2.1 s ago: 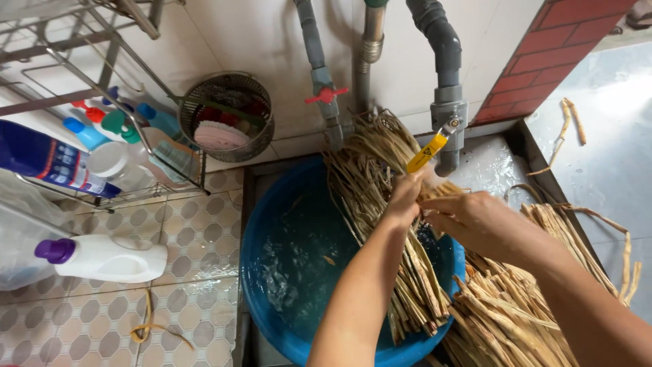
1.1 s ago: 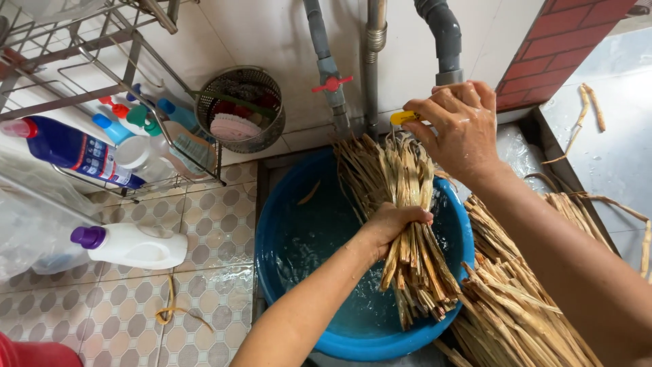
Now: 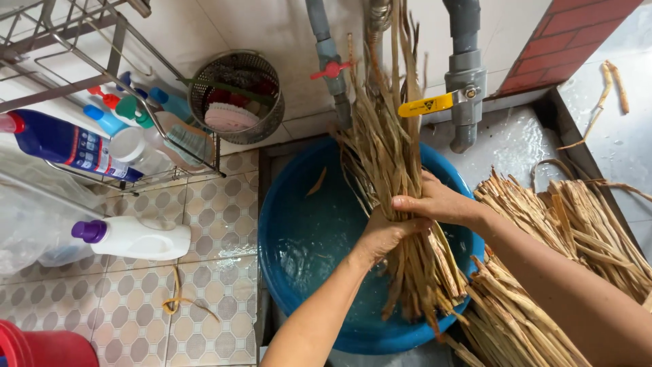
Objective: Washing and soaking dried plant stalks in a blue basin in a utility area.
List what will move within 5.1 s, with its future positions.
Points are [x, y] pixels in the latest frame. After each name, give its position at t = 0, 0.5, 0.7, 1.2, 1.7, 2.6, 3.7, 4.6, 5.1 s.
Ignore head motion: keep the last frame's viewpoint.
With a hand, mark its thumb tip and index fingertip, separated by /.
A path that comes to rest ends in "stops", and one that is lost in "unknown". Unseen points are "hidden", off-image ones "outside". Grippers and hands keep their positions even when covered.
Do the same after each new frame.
slim bundle of wet stalks: [399, 183] [161, 175] [115, 200] [177, 272] [191, 280] [224, 297] stops
thick bundle of wet stalks: [365, 183] [365, 183] [365, 183] [365, 183] [365, 183] [392, 225] [372, 208] [362, 212] [363, 233]
left hand: [428, 224]/[426, 212] [228, 195]/[205, 192] [163, 206]/[146, 205] [199, 294]/[188, 299] unknown
right hand: [393, 201]/[391, 175] [425, 187]/[420, 179] [431, 192]/[426, 187] [432, 194]/[427, 189] [439, 203]/[434, 198] [409, 257]/[413, 261] [415, 258]/[405, 245] [386, 262]/[386, 245] [421, 184]/[411, 169]

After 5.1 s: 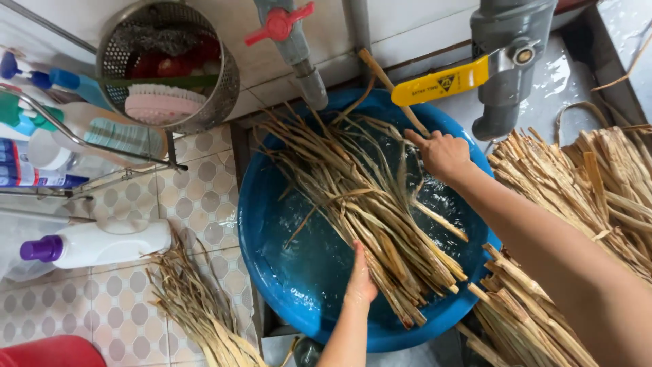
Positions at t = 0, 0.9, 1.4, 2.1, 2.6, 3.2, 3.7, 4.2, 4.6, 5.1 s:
thick bundle of wet stalks: [362, 219] [373, 207] [374, 200] [442, 238] [423, 261] [438, 244] [413, 245] [446, 249] [420, 239] [376, 217]
single loose stalk: [399, 100] [404, 134] [428, 164] hidden hidden hidden hidden hidden hidden hidden
left hand: [355, 243]/[381, 239] [363, 240]/[372, 236] [357, 238]/[374, 233] [424, 240]/[453, 239] [360, 212]/[391, 199] [368, 215]/[389, 212] [313, 208]/[335, 183] [340, 188]/[360, 177] [391, 236]/[403, 211] [352, 204]/[367, 197]
right hand: [429, 146]/[415, 128] [434, 153]/[434, 152] [434, 137]/[436, 138] [470, 233]/[475, 221] [351, 242]/[362, 200] [391, 198]/[398, 200] [320, 221]/[323, 187] [385, 159]/[391, 148] [366, 239]/[384, 208] [358, 215]/[369, 182]

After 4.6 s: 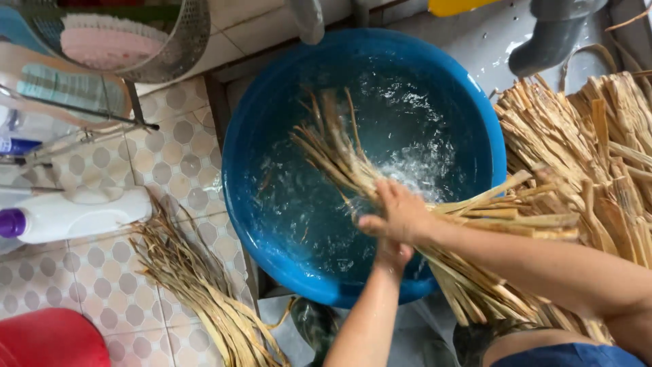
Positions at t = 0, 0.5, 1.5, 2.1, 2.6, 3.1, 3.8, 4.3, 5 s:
thick bundle of wet stalks: [418, 214] [370, 192] [339, 175] [341, 179] [345, 181] [348, 157] [353, 151] [360, 162] [355, 132]
left hand: [387, 213]/[399, 185] [344, 180]/[360, 170] [362, 198]/[379, 190] [374, 211]/[376, 208] [374, 221]/[384, 214] [379, 189]/[380, 184] [394, 202]/[395, 199] [413, 207]/[419, 201] [393, 141]/[408, 135]
right hand: [360, 217]/[379, 182] [351, 192]/[362, 154] [377, 212]/[385, 177] [380, 208]/[382, 198] [414, 230]/[404, 192] [385, 194]/[382, 173] [402, 206]/[402, 182] [417, 224]/[423, 203] [352, 65]/outside

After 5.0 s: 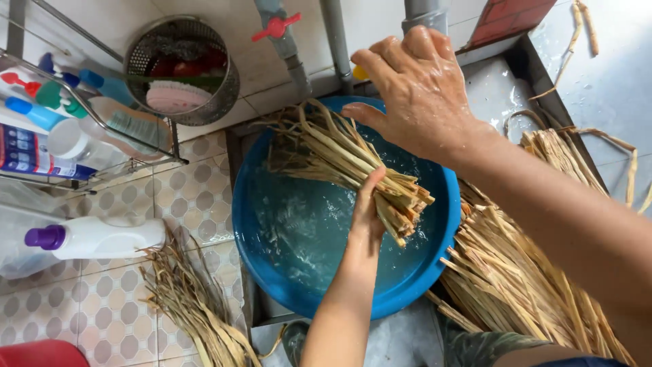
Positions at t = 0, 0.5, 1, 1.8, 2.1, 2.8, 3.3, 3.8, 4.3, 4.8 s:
yellow valve lever: [361, 72] [398, 111] [405, 93] stops
thick bundle of wet stalks: [351, 163] [360, 138] [371, 110] [382, 136] [404, 156] [377, 201] [384, 207] [424, 219] [385, 152] [390, 116]
left hand: [380, 169]/[392, 169] [401, 125]/[419, 123] [387, 101]/[410, 95] [408, 141]/[424, 144] [431, 160]/[437, 157] [394, 245]/[392, 241] [380, 269]/[378, 255] [419, 274]/[405, 270] [405, 156]/[403, 154] [409, 102]/[413, 103]
right hand: [352, 108]/[360, 53] [386, 130]/[399, 114] [428, 126]/[422, 117] [407, 157]/[415, 140] [449, 122]/[434, 124] [412, 162]/[420, 161] [464, 93]/[446, 100] [401, 128]/[409, 125] [448, 126]/[427, 132] [447, 130]/[435, 116]

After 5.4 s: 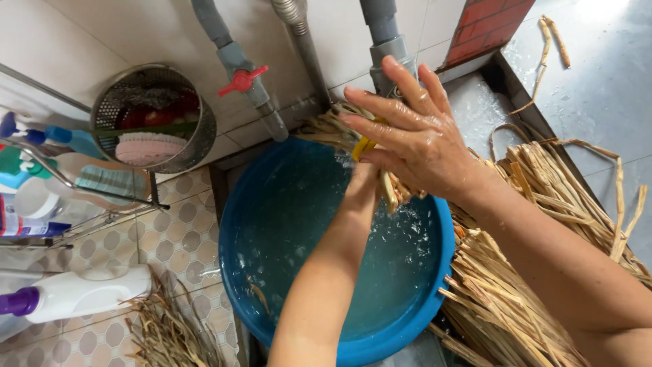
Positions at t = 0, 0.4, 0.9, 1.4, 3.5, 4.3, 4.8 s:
yellow valve lever: [364, 146] [362, 135] [342, 113] [341, 116] [359, 96] stops
thick bundle of wet stalks: [351, 138] [387, 189] [396, 196] [376, 197] [372, 158] [321, 176] [271, 201]
fanned bundle of dry stalks: [504, 296] [504, 296] [504, 296] [504, 296] hidden hidden [446, 195]
left hand: [375, 111]/[407, 92] [385, 142]/[406, 128] [408, 151]/[407, 145] [397, 175]/[397, 167] [393, 156]/[395, 153] [344, 168]/[347, 165] [290, 208]/[296, 197]
right hand: [366, 159]/[348, 117] [355, 158]/[345, 122] [326, 132]/[346, 106] [328, 133]/[346, 107] unknown

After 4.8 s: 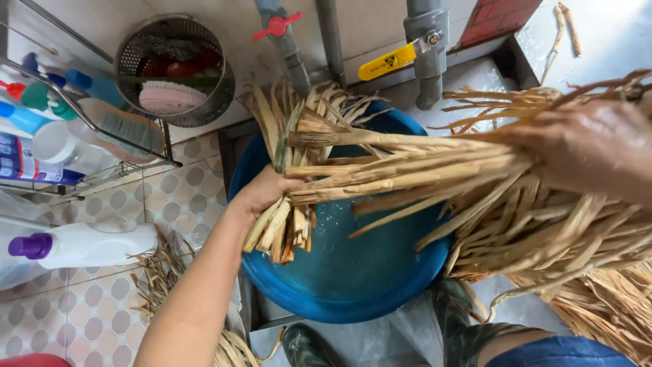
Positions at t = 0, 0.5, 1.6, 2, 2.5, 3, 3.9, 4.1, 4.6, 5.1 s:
thick bundle of wet stalks: [290, 168] [220, 188] [185, 288] stops
fanned bundle of dry stalks: [489, 163] [441, 152] [386, 151] [390, 160] [359, 154] [345, 167] [367, 202] [360, 198] [339, 204] [341, 227]
large tied bundle of dry stalks: [560, 224] [561, 134] [502, 128] [502, 128] [502, 128] [546, 240] [539, 255] stops
left hand: [305, 179]/[311, 169] [239, 210]/[234, 193] unknown
right hand: [513, 161]/[494, 136] [441, 162]/[443, 159] [387, 148]/[386, 146] [390, 169]/[390, 166] [416, 166]/[408, 151] [573, 179]/[600, 180] [555, 167]/[580, 153] [440, 194]/[438, 157] [397, 265]/[386, 241] [408, 254]/[403, 250]

